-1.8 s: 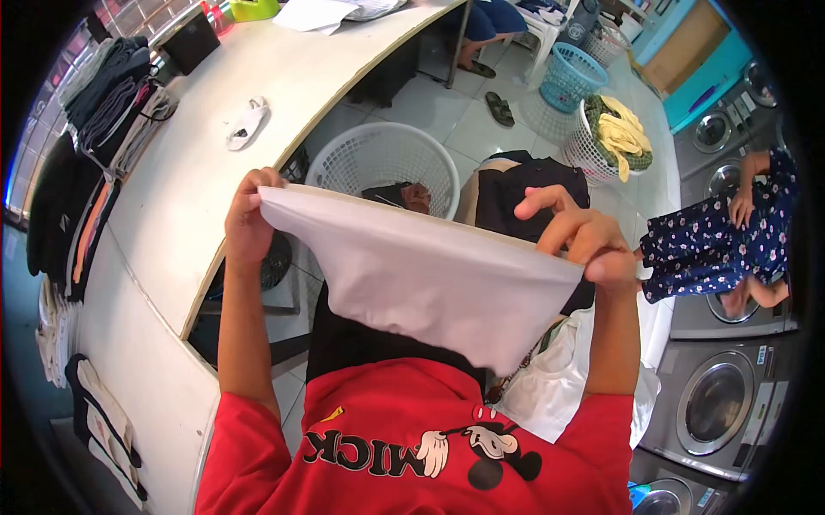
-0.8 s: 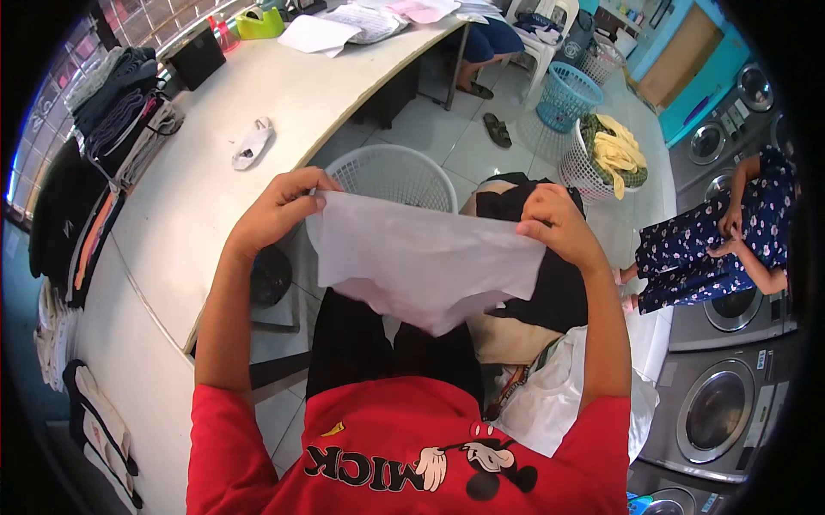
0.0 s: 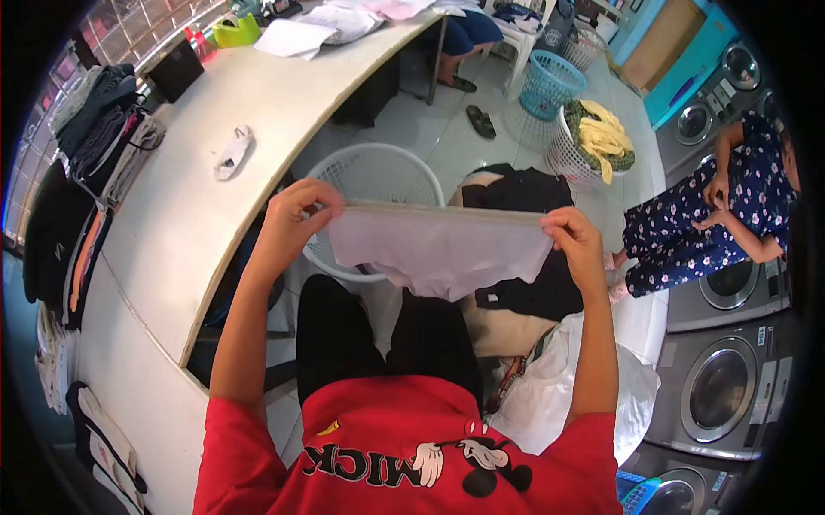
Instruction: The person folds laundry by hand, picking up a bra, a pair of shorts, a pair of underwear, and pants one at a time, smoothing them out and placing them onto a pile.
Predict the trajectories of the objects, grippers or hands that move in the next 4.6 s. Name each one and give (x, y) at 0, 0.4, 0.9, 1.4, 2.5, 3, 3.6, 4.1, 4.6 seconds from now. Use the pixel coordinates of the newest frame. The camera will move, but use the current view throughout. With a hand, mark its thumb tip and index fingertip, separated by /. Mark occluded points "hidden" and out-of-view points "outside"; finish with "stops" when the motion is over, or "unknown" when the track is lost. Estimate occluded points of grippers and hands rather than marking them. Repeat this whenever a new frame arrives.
white underwear: (438, 247) (440, 266) (438, 311) (443, 309) (452, 315) (463, 326) (458, 323) (480, 321) (458, 322)
left hand: (332, 211)/(339, 201) (341, 297)/(349, 290) (366, 340)/(365, 337) (367, 311)/(369, 314) (395, 335)/(407, 323) (389, 299)/(387, 281) (403, 288)/(393, 274) (475, 313)/(472, 294) (439, 311)/(446, 295)
right hand: (548, 229)/(545, 222) (553, 305)/(553, 298) (517, 344)/(514, 344) (520, 314)/(518, 315) (505, 350)/(499, 335) (556, 308)/(559, 298) (530, 296)/(531, 291) (525, 285)/(526, 277) (472, 284)/(478, 272)

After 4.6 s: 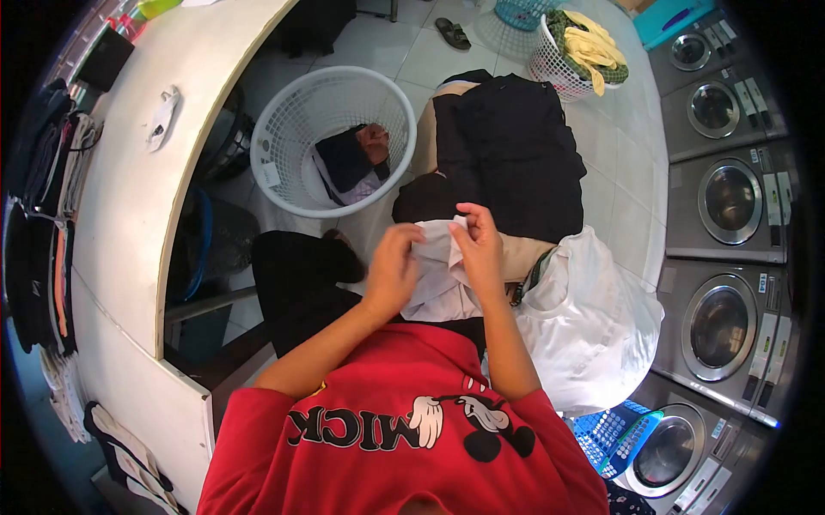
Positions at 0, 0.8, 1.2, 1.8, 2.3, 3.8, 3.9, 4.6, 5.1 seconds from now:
white underwear: (438, 270) (446, 272) (445, 273) (449, 270) (446, 270) (443, 256) (442, 256) (443, 247) (435, 244)
left hand: (415, 259)/(422, 242) (398, 288)/(422, 271) (402, 318)/(419, 297) (422, 298)/(431, 277) (435, 285)/(442, 274) (424, 285)/(432, 270) (423, 282)/(431, 272) (419, 259)/(423, 248) (409, 259)/(406, 247)
right hand: (452, 225)/(459, 209) (499, 300)/(502, 279) (478, 315)/(481, 292) (484, 308)/(481, 290) (474, 306)/(472, 292) (455, 280)/(462, 268) (456, 281)/(462, 268) (465, 267)/(464, 257) (454, 268)/(456, 249)

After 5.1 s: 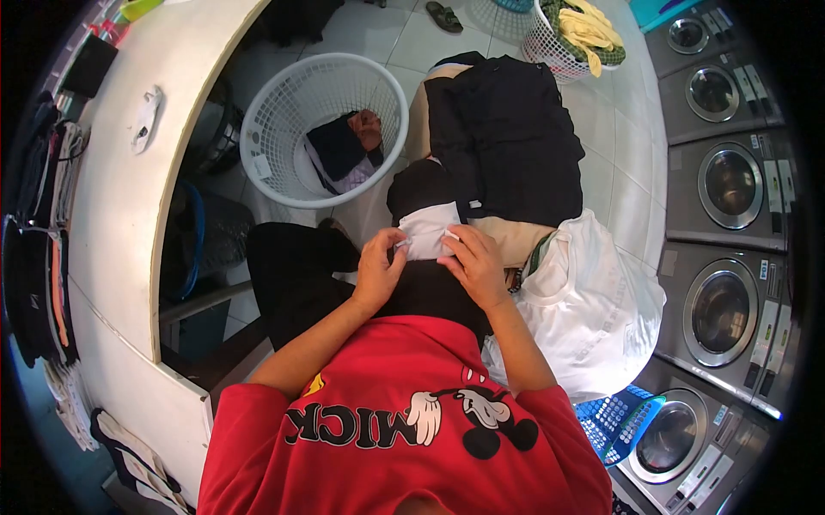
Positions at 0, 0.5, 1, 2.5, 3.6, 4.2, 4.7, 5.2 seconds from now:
white underwear: (429, 230) (432, 227) (431, 225) (413, 191) (382, 233) (382, 231) (364, 235) (344, 218)
left hand: (403, 247)/(399, 235) (420, 259)/(416, 238) (413, 227)/(408, 218) (403, 198)/(407, 192) (381, 193)/(399, 200) (365, 215)/(367, 208) (349, 232)/(348, 213) (285, 245)/(268, 227)
right hand: (449, 256)/(450, 235) (459, 250)/(450, 230) (451, 215)/(454, 207) (427, 208)/(430, 186) (379, 249)/(387, 235) (387, 245)/(397, 226) (372, 233)/(377, 217) (351, 222)/(353, 209)

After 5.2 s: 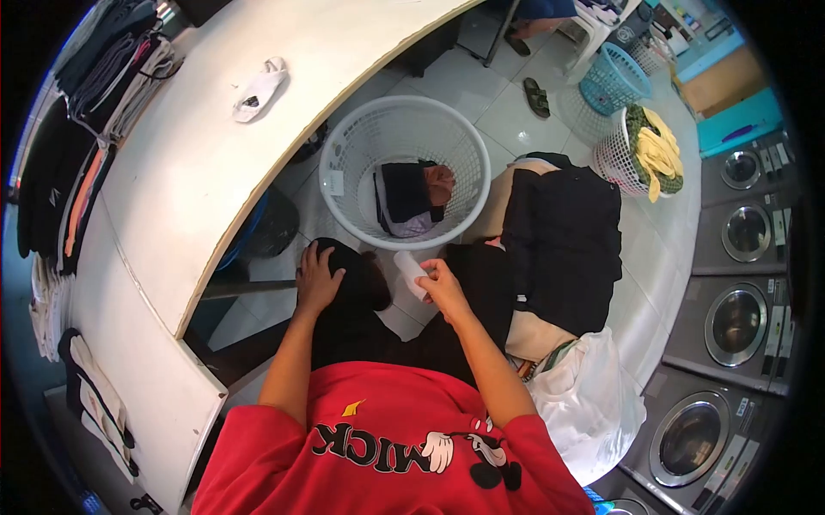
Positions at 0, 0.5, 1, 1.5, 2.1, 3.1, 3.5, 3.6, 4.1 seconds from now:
white underwear: (411, 273) (430, 214) hidden hidden hidden hidden hidden hidden hidden
black shorts: (567, 245) (567, 245) (567, 245) (567, 245) (573, 247) (501, 264) (444, 244) (425, 234) (489, 174)
left hand: (341, 271)/(330, 248) (352, 264)/(343, 244) (350, 263)/(341, 243) (356, 272)/(350, 249) (382, 283)/(387, 262) (564, 275)/(566, 242) outside outside (322, 146)/(331, 127)
right hand: (417, 279)/(421, 267) (437, 216)/(442, 209) (495, 182)/(495, 177) (506, 301)/(503, 298) (550, 289)/(558, 274) (597, 251)/(603, 224) (581, 297)/(572, 273) (578, 300)/(586, 276) (617, 268)/(630, 260)

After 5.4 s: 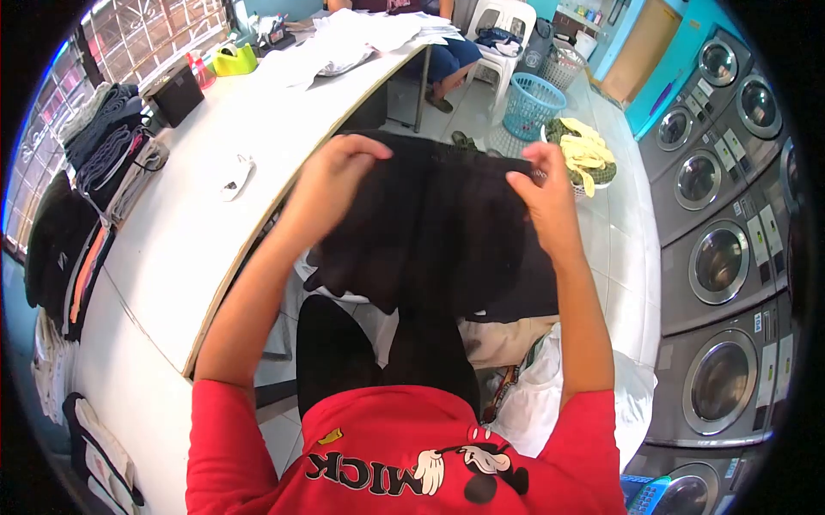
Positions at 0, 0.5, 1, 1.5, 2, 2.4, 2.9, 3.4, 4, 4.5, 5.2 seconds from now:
black shorts: (425, 225) (431, 231) (448, 237) (357, 244) (365, 337) (361, 334) (357, 336) (360, 334) (324, 349) (324, 348) (358, 306)
left hand: (374, 165)/(380, 159) (439, 203)/(456, 178) (411, 295)/(400, 257) (288, 277)/(269, 270) (335, 394)/(336, 390) (317, 355)/(310, 344) (306, 287)/(317, 293) (324, 353)/(321, 333) (330, 363)/(332, 342) (287, 349)/(298, 343) (346, 316)/(349, 294)
right hand: (511, 176)/(523, 158) (439, 210)/(460, 146) (446, 206)/(448, 171) (486, 208)/(468, 188) (465, 359)/(461, 355) (434, 349)/(438, 344) (441, 329)/(450, 314) (451, 321)/(450, 296) (320, 349)/(307, 325) (308, 378)/(300, 330) (376, 318)/(349, 279)

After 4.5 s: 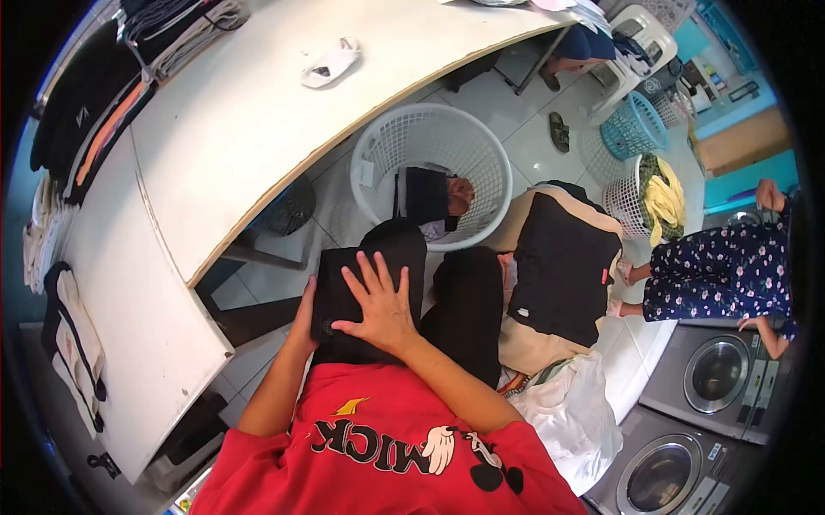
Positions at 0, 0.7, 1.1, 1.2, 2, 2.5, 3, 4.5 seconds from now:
black shorts: (365, 296) (436, 278) (452, 196) (466, 176) (428, 198) stops
left hand: (322, 283)/(334, 276) (417, 282)/(430, 259) (427, 112)/(435, 92) (416, 88)/(427, 69) (419, 97)/(431, 68) (422, 95)/(431, 66) (421, 86)/(433, 60) (399, 100)/(429, 64)
right hand: (336, 326)/(347, 269) (449, 297)/(436, 241) (481, 202)/(485, 183) (485, 182)/(494, 168) (446, 206)/(448, 202) (456, 218)/(461, 214) (442, 197)/(443, 188) (482, 269)/(500, 256)

